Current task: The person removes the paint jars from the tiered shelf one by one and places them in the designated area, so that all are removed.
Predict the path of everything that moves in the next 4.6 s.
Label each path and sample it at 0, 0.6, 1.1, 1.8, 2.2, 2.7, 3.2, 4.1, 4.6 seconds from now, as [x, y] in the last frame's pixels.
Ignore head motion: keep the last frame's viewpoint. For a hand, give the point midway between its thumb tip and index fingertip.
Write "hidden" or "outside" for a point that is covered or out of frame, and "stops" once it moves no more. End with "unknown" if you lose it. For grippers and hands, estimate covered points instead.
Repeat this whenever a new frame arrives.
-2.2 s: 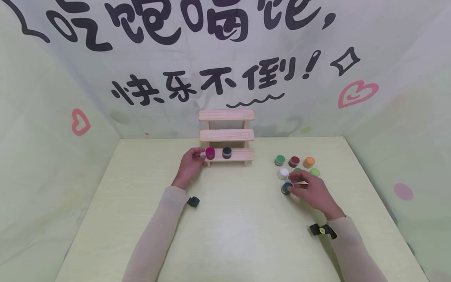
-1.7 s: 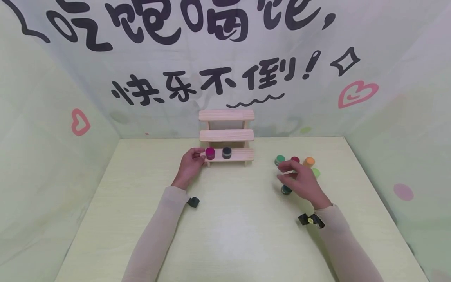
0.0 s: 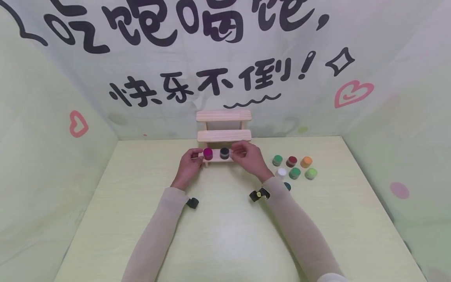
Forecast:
black paint jar: [225, 154] [225, 153] [225, 154] [226, 154] [228, 154] [236, 155] [245, 157] [274, 163] [288, 169]
right hand: [232, 152] [225, 153] [225, 153] [226, 153] [228, 154] [236, 155] [245, 157] [277, 164] [291, 169]

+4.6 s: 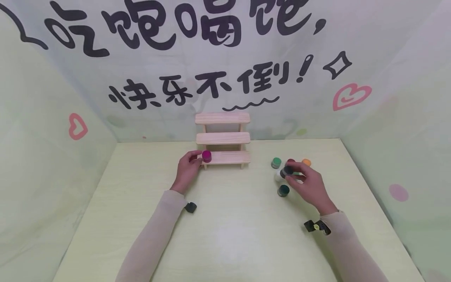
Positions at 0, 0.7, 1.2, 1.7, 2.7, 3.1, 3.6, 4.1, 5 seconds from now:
black paint jar: [286, 172] [295, 178] [299, 185] [300, 191] stops
right hand: [289, 171] [296, 178] [301, 185] [303, 191] [302, 178] [297, 170] [283, 164] [264, 162] [231, 154]

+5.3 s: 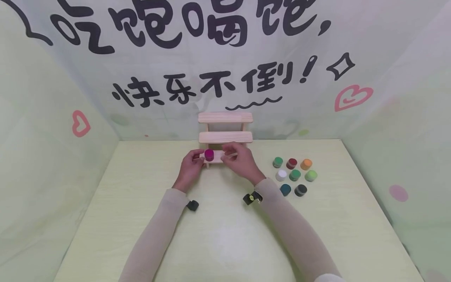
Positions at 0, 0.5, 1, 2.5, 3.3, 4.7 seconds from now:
magenta paint jar: [209, 155] [209, 155] [209, 155] [239, 158] [267, 164] [314, 179]
right hand: [223, 153] [212, 152] [208, 155] [239, 158] [268, 164] [316, 179]

